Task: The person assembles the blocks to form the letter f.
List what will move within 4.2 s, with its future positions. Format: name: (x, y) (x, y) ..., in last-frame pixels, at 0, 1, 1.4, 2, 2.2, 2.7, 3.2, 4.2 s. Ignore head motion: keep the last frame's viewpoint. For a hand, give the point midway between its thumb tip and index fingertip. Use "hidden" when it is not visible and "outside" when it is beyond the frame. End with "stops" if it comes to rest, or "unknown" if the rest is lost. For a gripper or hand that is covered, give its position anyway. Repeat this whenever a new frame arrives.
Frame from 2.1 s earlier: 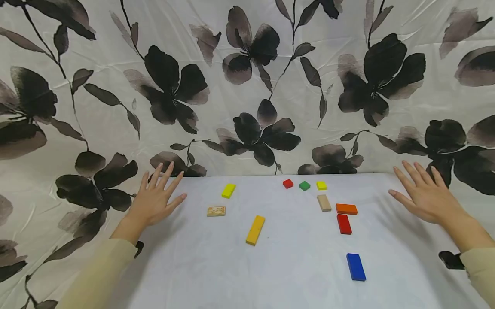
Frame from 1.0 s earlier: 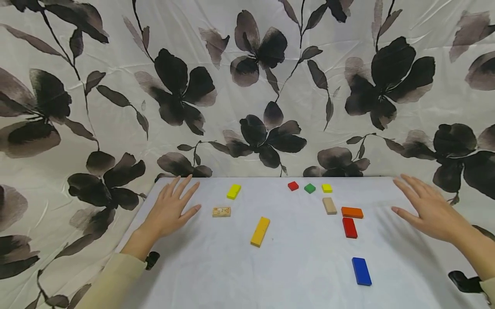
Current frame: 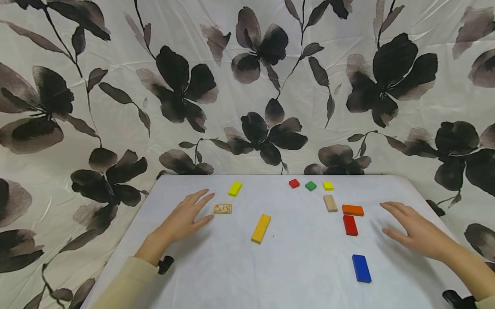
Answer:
left hand: (207, 204) (226, 213) (235, 218) (249, 222) (252, 223) (254, 226) stops
right hand: (371, 217) (351, 240) (349, 247) (351, 262) stops

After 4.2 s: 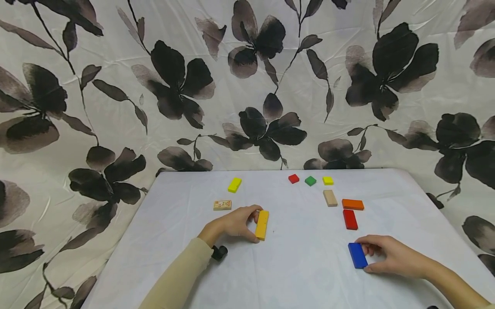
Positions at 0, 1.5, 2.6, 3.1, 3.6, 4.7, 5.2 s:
long yellow block: (262, 225) (273, 226) (279, 228) (282, 228) (285, 228) stops
blue rectangular block: (357, 255) (333, 248) (318, 249) (311, 251) (305, 252) (300, 254) (298, 253)
left hand: (255, 225) (265, 227) (271, 228) (274, 228) (277, 232) (277, 229) (277, 227)
right hand: (349, 254) (326, 248) (311, 248) (303, 249) (298, 250) (292, 253) (291, 252)

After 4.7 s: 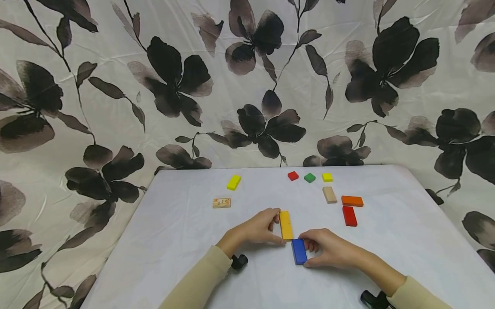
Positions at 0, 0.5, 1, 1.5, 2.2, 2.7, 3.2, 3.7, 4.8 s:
right hand: (292, 250) (290, 249) (289, 250) (287, 249) (285, 246) stops

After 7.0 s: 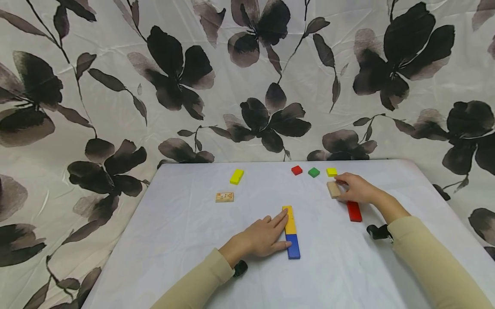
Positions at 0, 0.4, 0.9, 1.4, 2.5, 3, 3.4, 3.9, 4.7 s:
plain wooden block: (333, 189) (333, 189) (333, 190) (319, 194) (295, 199) (292, 196) (291, 197) stops
right hand: (327, 187) (325, 189) (325, 189) (311, 193) (288, 199) (285, 197) stops

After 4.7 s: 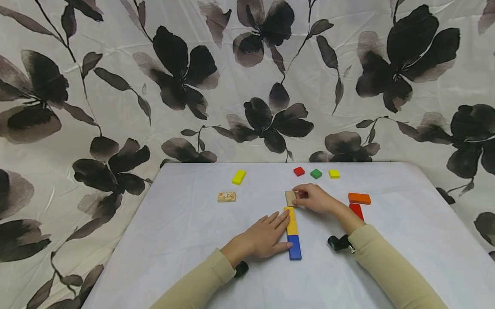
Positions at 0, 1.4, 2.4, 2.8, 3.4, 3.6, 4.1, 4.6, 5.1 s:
right hand: (284, 196) (281, 196) (275, 196) (276, 196) (282, 195) (282, 195) (282, 195) (284, 194) (298, 197)

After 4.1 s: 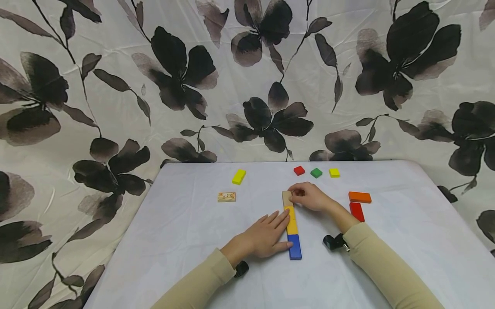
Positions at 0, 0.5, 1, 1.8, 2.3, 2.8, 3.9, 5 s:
red rectangular block: (357, 212) (357, 212) (357, 212) (357, 212) (357, 212) (355, 213) (352, 212) (331, 209)
right hand: (282, 194) (284, 193) (298, 196) (331, 204) (350, 210) (349, 213) (345, 213) (323, 209)

